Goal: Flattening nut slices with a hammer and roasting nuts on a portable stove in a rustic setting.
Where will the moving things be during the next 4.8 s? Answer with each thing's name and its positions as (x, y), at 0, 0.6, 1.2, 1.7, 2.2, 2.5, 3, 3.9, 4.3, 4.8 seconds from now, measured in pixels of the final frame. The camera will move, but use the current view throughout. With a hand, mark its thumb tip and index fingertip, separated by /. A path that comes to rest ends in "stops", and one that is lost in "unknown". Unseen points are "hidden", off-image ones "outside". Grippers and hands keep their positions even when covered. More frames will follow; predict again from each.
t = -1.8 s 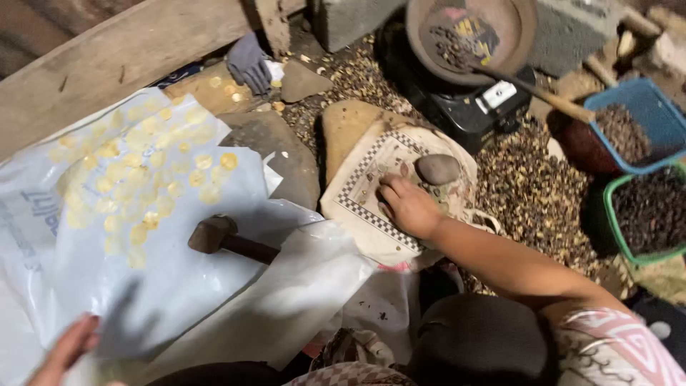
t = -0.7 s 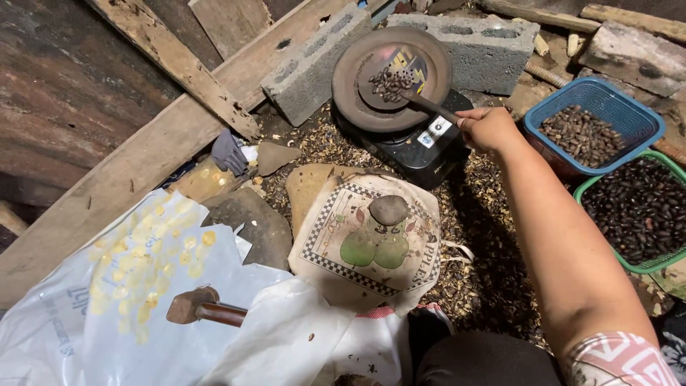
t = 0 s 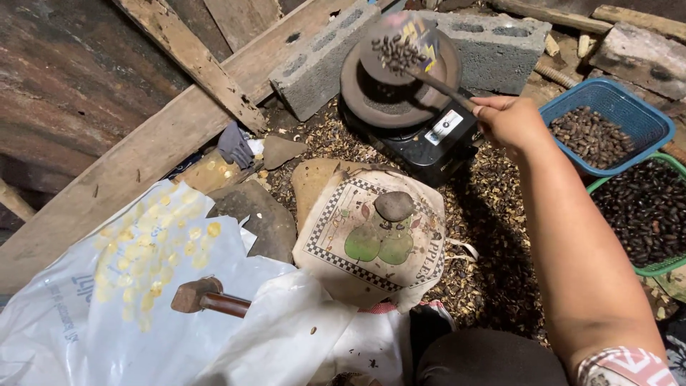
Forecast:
perforated metal skimmer with wooden handle: (413, 70) (405, 103) (368, 161) (342, 170) (440, 137) outside (665, 222) (647, 220) (647, 220) (647, 212)
scoop of roasted brown nuts: (397, 53) (391, 88) (362, 158) (341, 212) (357, 203) stops
right hand: (476, 112)/(470, 105) (464, 136)/(459, 130) (463, 189)/(455, 175) (441, 204)/(427, 187) (503, 224)/(508, 205) (613, 291)/(635, 279) (611, 278)/(627, 270) (620, 277)/(618, 268) (629, 285)/(626, 275) (647, 292)/(639, 280)

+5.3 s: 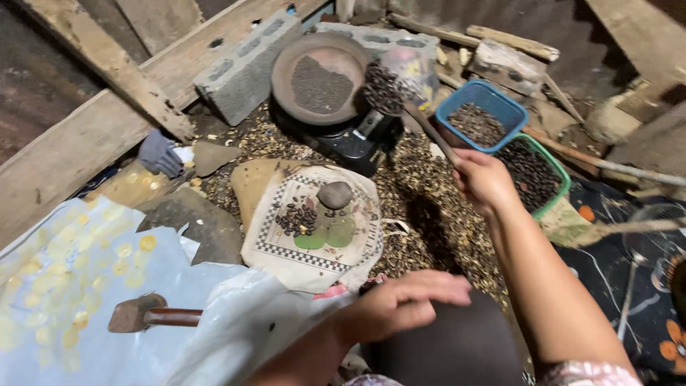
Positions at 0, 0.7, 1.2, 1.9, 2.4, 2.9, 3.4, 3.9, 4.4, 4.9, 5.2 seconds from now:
perforated metal skimmer with wooden handle: (408, 105) (344, 99) (326, 99) (281, 112) stops
rounded grey pounding stone: (334, 194) (334, 194) (334, 194) (322, 225) (320, 224) (329, 231) (318, 219) (325, 211) (325, 217) (315, 215) (313, 234)
scoop of dark glossy nuts: (383, 89) (313, 93) (291, 103) (250, 123) stops
left hand: (430, 309)/(456, 295) (383, 277)/(392, 260) (359, 279)/(368, 276) (299, 235)/(292, 220) (300, 234)/(290, 219) (299, 232)/(292, 224) (285, 228)/(285, 219) stops
right hand: (456, 161)/(449, 156) (387, 126)/(384, 126) (377, 139)/(374, 125) (323, 235)/(298, 214) (307, 231)/(305, 210) (313, 231)/(319, 211) (300, 233)/(298, 210) (307, 213)/(317, 197) (308, 225)/(311, 203) (298, 217)/(305, 200) (297, 238)/(296, 221)

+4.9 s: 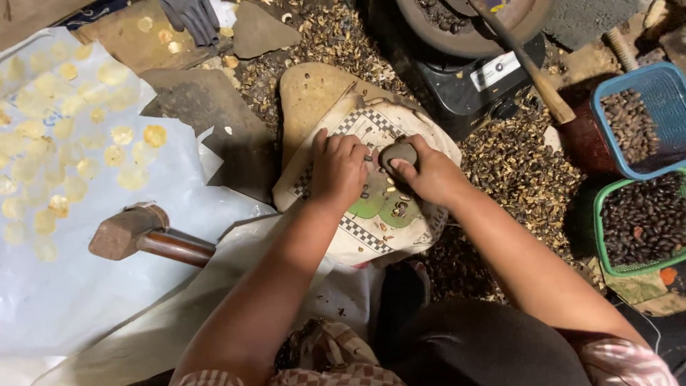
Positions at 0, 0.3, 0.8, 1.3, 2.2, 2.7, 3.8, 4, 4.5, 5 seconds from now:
rounded grey pounding stone: (398, 157) (387, 179) (395, 154) (403, 169) (384, 155) (376, 161) (369, 160) (384, 150) (371, 148) (363, 135)
left hand: (364, 163)/(367, 153) (370, 168)/(372, 157) (362, 163)/(360, 142) (358, 149)/(361, 147) (358, 164)/(355, 152) (355, 170)/(350, 151) (346, 169)/(340, 156) (345, 165)/(340, 159) (315, 156)/(324, 144) (315, 161)/(319, 150)
right hand: (394, 161)/(407, 141) (383, 188)/(389, 165) (390, 163)/(405, 137) (399, 185)/(412, 163) (382, 168)/(399, 152) (378, 178)/(380, 150) (370, 179)/(371, 150) (380, 158)/(394, 136) (368, 171)/(375, 148) (359, 149)/(371, 128)

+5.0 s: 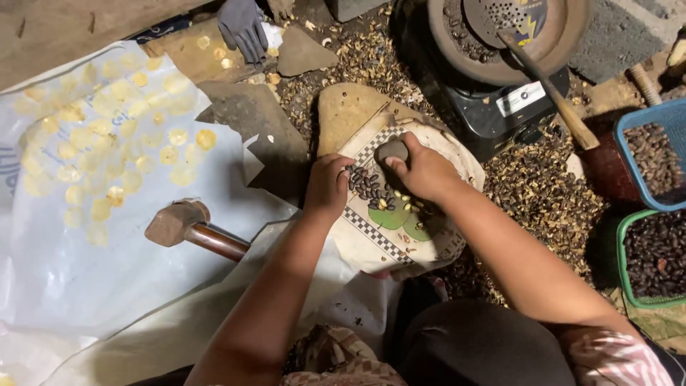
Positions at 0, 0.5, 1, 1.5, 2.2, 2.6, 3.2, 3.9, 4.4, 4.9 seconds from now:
rounded grey pounding stone: (391, 152) (390, 158) (435, 175) (421, 166) (429, 171) (426, 172) (453, 160) stops
left hand: (346, 173)/(351, 163) (348, 172)/(353, 164) (405, 179)/(404, 153) (383, 195)/(379, 181) (412, 185)/(407, 164) (404, 247)/(405, 232) (390, 268)/(396, 243) (393, 205)/(395, 202) (386, 202)/(385, 196) (388, 198)/(386, 200)
right hand: (388, 163)/(400, 145) (388, 171)/(399, 153) (433, 187)/(449, 165) (420, 176)/(433, 155) (437, 182)/(450, 157) (425, 184)/(440, 165) (439, 199)/(432, 190) (421, 200)/(416, 186) (406, 135)/(404, 132) (395, 177)/(396, 174)

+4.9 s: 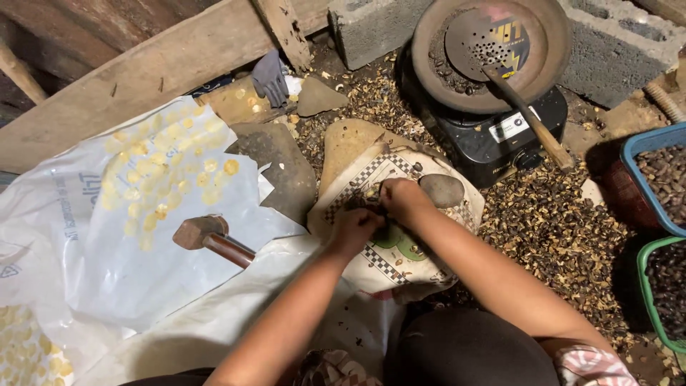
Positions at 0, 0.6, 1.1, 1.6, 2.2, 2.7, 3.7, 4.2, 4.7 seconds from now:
heavy hammer with brown handle: (208, 237) (208, 237) (208, 237) (208, 237) (208, 237) (208, 237) (141, 160) (196, 180) (127, 159)
handful of pale yellow nut kernels: hidden hidden (340, 230) (337, 240) (361, 256) (228, 185) hidden hidden hidden
left hand: (379, 221)/(378, 223) (348, 200)/(363, 199) (333, 209)/(335, 220) (335, 218)/(339, 222) (361, 239)/(366, 244) (222, 168)/(240, 160) (202, 201)/(197, 200) (183, 229)/(177, 222) (193, 203)/(188, 202)
right hand: (386, 201)/(387, 198) (382, 198)/(381, 196) (391, 216)/(387, 203) (374, 192)/(372, 187) (388, 232)/(390, 227) (275, 203)/(272, 181) (155, 182)/(166, 172) (200, 189)/(211, 173) (145, 186)/(155, 175)

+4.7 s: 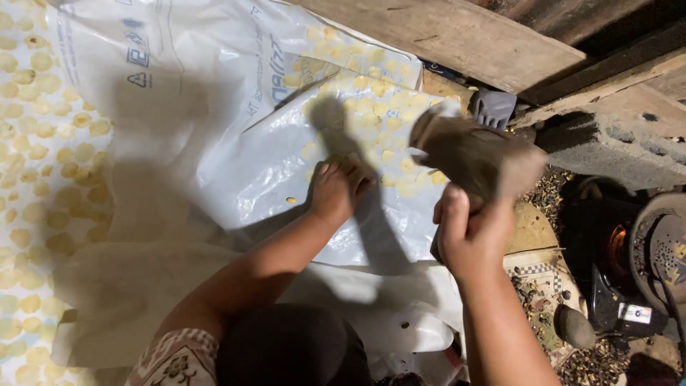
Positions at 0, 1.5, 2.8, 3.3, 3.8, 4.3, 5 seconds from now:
heavy hammer with brown handle: (475, 166) (366, 185) (355, 193) (396, 174) (347, 199) (439, 251) (530, 257)
left hand: (368, 184)/(361, 176) (324, 202)/(319, 177) (317, 198)/(316, 191) (322, 198)/(318, 176) (307, 218)/(301, 205) (380, 226)/(389, 222) (419, 224)/(431, 220)
right hand: (439, 191)/(448, 184) (364, 199)/(387, 189) (357, 207)/(371, 202) (379, 198)/(394, 184) (352, 214)/(372, 205) (425, 264)/(447, 261) (506, 269)/(510, 274)

